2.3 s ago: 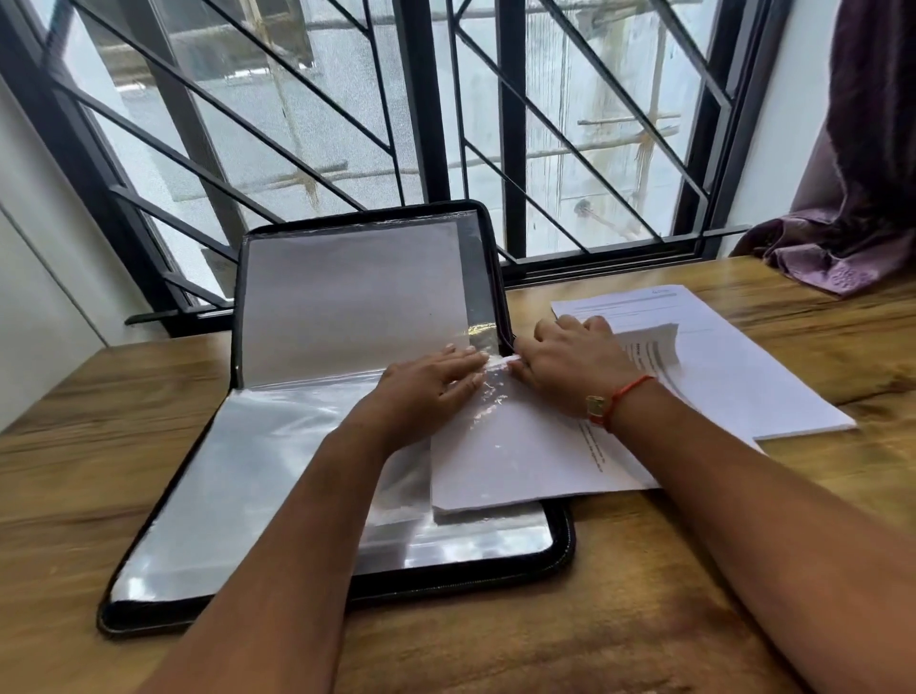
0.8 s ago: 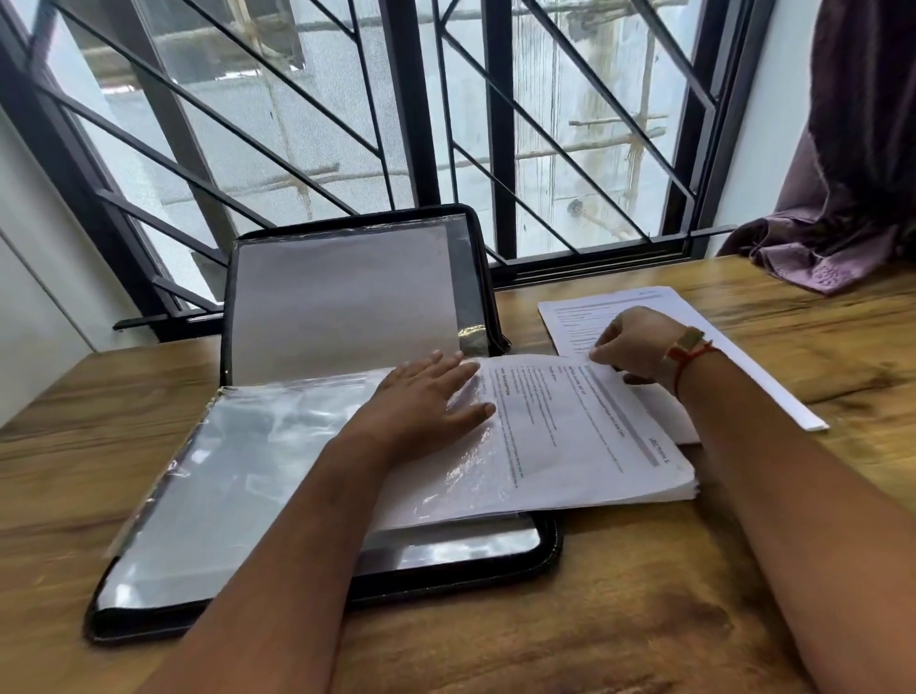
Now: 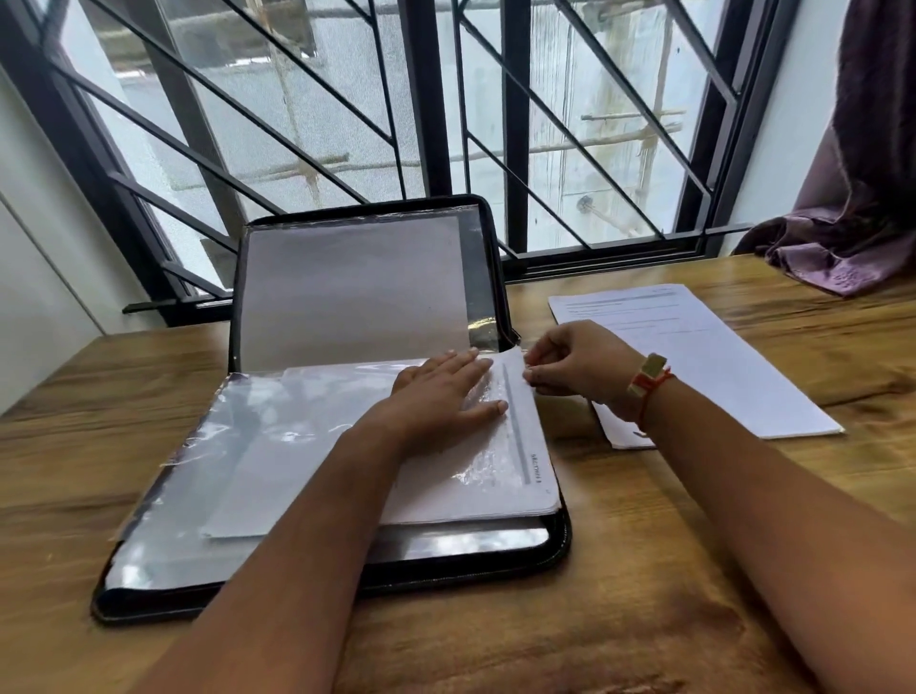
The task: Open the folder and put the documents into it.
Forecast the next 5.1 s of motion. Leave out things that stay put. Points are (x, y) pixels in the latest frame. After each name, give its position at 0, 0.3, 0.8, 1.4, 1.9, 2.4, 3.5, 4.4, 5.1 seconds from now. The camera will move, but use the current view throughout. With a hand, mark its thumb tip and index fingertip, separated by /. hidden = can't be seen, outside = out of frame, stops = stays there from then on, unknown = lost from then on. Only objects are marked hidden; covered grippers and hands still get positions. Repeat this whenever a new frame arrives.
black zippered document folder: (351, 372) (351, 372) (351, 372) (351, 372) (377, 380) (383, 388) (408, 375) (392, 369) (325, 377)
white printed document set: (386, 446) (361, 446) (321, 451) (336, 443) (336, 443) (337, 452) (313, 266) (335, 299) (335, 299)
white printed document set: (694, 358) (694, 358) (694, 358) (694, 358) (694, 358) (694, 358) (694, 358) (694, 358) (671, 396)
left hand: (503, 400)/(490, 352) (502, 395)/(490, 347) (490, 381)/(483, 340) (479, 382)/(481, 336) (485, 488)/(484, 409) (465, 499)/(476, 452) (418, 180)/(436, 178) (488, 357)/(475, 346) (502, 374)/(481, 349)
right hand: (527, 381)/(530, 368) (503, 381)/(508, 361) (497, 387)/(479, 362) (489, 383)/(482, 384) (502, 376)/(511, 362) (524, 375)/(513, 368) (521, 376)/(503, 372) (514, 378)/(502, 373) (572, 354)/(600, 342)

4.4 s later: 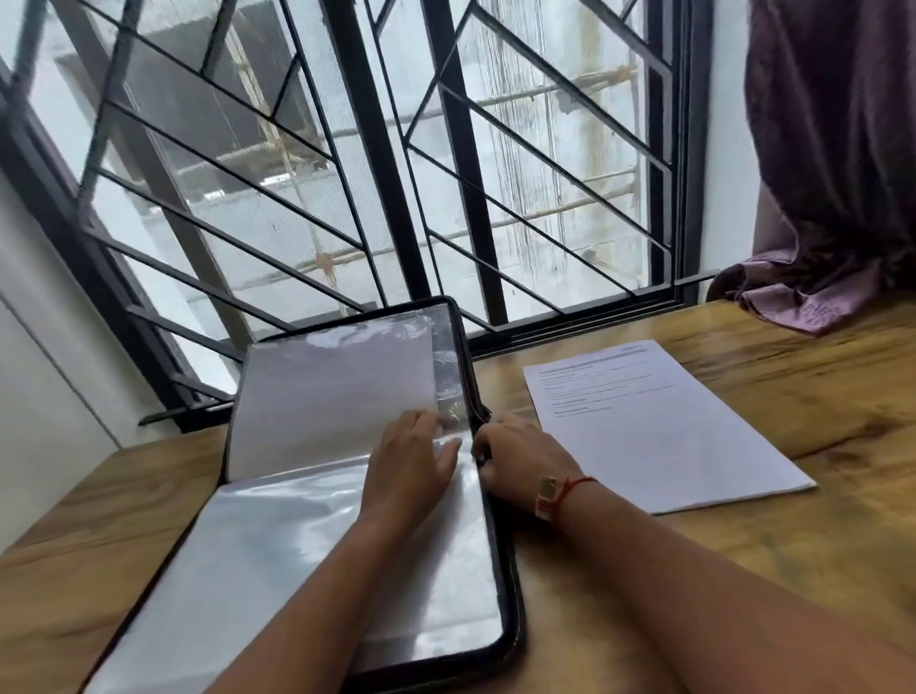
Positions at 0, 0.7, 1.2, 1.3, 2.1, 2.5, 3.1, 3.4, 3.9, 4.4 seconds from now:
black zippered document folder: (336, 472) (282, 490) stops
white printed document set: (658, 424) (640, 462) (626, 466) (630, 466) (628, 436) (557, 314) (466, 387) (443, 402) (462, 408) (439, 399)
left hand: (454, 441)/(443, 430) (469, 457)/(452, 432) (469, 457)/(449, 427) (469, 457)/(450, 428) (468, 453)/(452, 426) (418, 406)/(449, 426) (402, 410)/(404, 387) (376, 419)/(397, 405) (390, 438)/(394, 403) (376, 421)/(363, 414)
right hand: (481, 459)/(471, 455) (538, 428)/(567, 412) (568, 430)/(640, 396) (567, 430)/(643, 391) (624, 351)/(622, 347) (595, 214)/(605, 210) (551, 362)/(554, 359) (586, 325)/(634, 316) (577, 352)/(580, 352) (604, 317)/(603, 378)

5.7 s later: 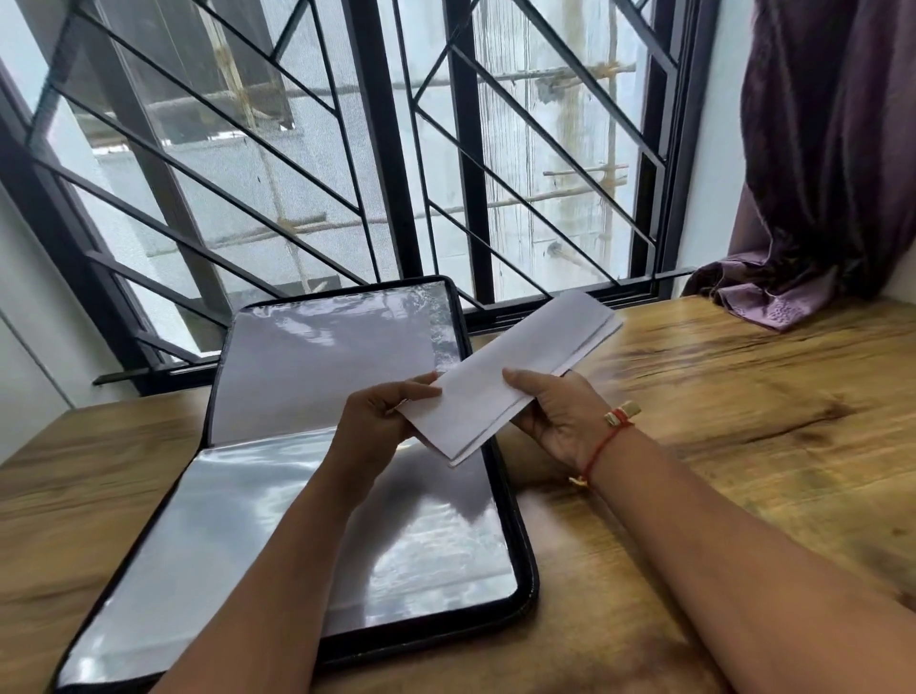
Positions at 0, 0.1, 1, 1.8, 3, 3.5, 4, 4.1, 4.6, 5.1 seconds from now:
black zippered document folder: (315, 451) (315, 451) (306, 455) (276, 469) stops
white printed document set: (512, 372) (513, 373) (583, 348) (521, 431) (532, 476) (532, 486) (535, 485) (533, 483) (529, 468) (522, 478)
left hand: (430, 421)/(440, 393) (431, 419)/(443, 391) (434, 431)/(423, 445) (446, 418)/(438, 431) (481, 444)/(460, 389) (494, 467)/(476, 401) (497, 468)/(484, 413) (489, 457)/(478, 405) (486, 460)/(462, 411) (486, 451)/(466, 411)
right hand: (500, 377)/(507, 367) (504, 380)/(513, 371) (558, 353)/(582, 355) (481, 440)/(533, 438) (472, 424)/(512, 423) (476, 415)/(481, 388) (472, 409)/(474, 364) (468, 414)/(473, 367) (588, 438)/(655, 421) (581, 435)/(597, 405)

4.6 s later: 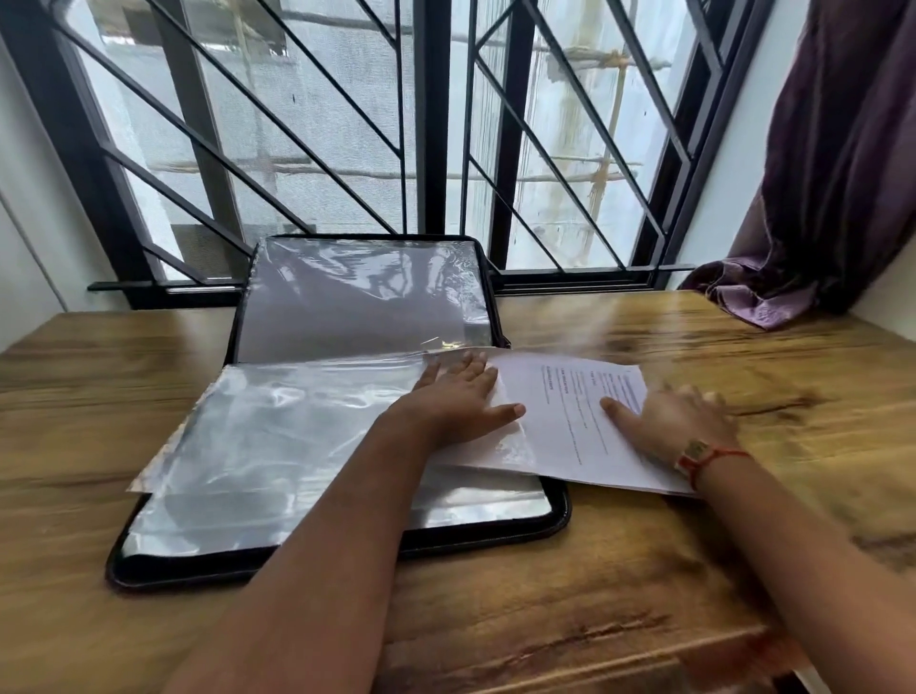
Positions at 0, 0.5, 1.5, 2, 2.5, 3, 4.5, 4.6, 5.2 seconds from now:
white printed document set: (544, 419) (538, 426) (441, 435) (434, 438) (394, 440) (375, 441) (330, 443) stops
left hand: (520, 403)/(493, 359) (526, 393)/(500, 359) (521, 402)/(492, 358) (496, 401)/(480, 361) (499, 403)/(480, 366) (500, 404)/(480, 373) (492, 383)/(480, 374) (481, 371)/(476, 378) (459, 398)/(462, 376)
right hand: (607, 396)/(662, 389) (601, 392)/(615, 370) (551, 385)/(555, 374) (550, 386)/(550, 385) (513, 395)/(520, 389) (518, 380)/(523, 381) (505, 385)/(498, 366) (513, 382)/(505, 373) (490, 382)/(494, 407)

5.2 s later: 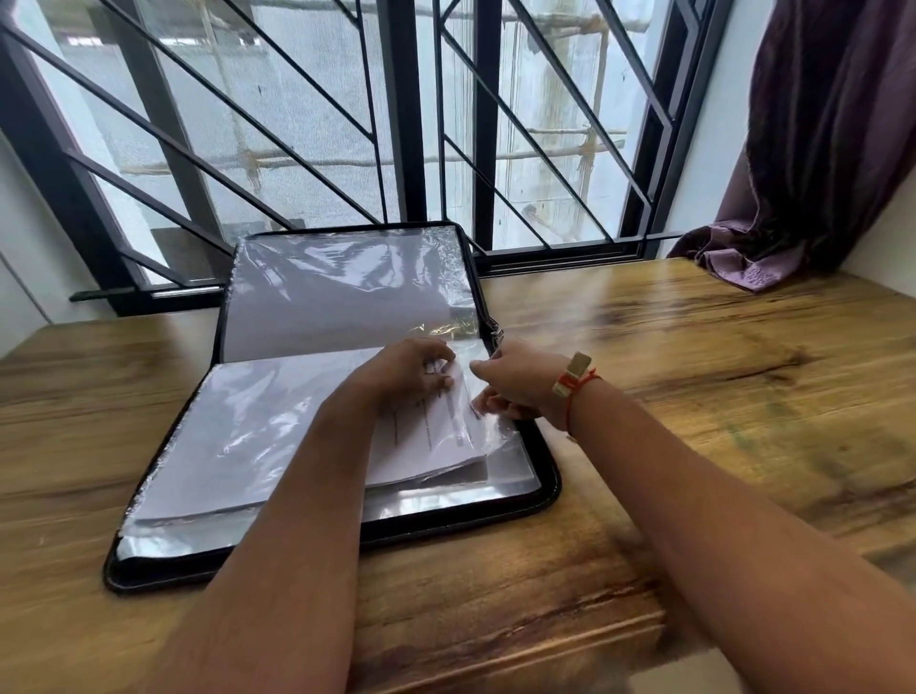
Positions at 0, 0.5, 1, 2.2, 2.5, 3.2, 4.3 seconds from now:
black zippered document folder: (341, 361) (341, 361) (341, 361) (355, 355) (357, 346) (372, 391) (385, 438)
left hand: (447, 382)/(449, 360) (456, 381)/(453, 355) (458, 397)/(445, 353) (284, 259)/(195, 254) (268, 231)/(104, 85) (311, 322)/(334, 296) (414, 356)/(381, 321)
right hand: (476, 364)/(482, 388) (476, 394)/(499, 394) (483, 352)/(508, 333) (501, 352)/(497, 338) (500, 350)/(508, 321) (503, 351)/(503, 318) (499, 330)/(511, 343)

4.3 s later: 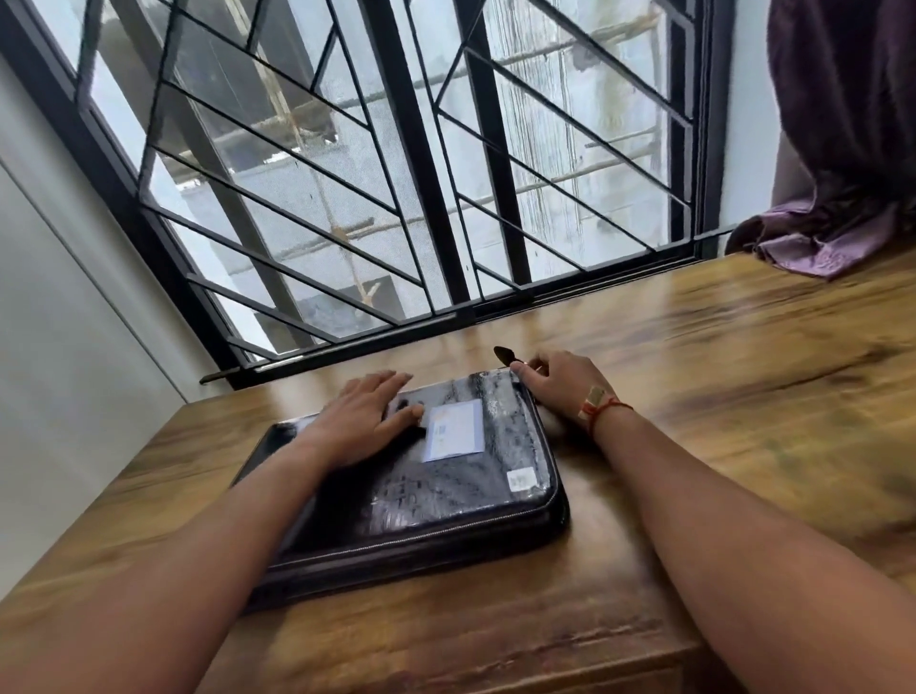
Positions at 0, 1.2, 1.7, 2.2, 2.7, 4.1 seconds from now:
black zippered document folder: (408, 479) (433, 486) (430, 483) (426, 468) (380, 460) (344, 490)
left hand: (420, 404)/(406, 372) (525, 349)/(516, 355) (512, 339)/(498, 348) (495, 335)/(486, 351) (465, 542)/(453, 455) (452, 533)/(445, 454)
right hand: (513, 366)/(531, 376) (528, 367)/(533, 364) (532, 365)/(523, 364) (533, 405)/(526, 400) (537, 410)/(527, 404) (488, 524)/(492, 518)

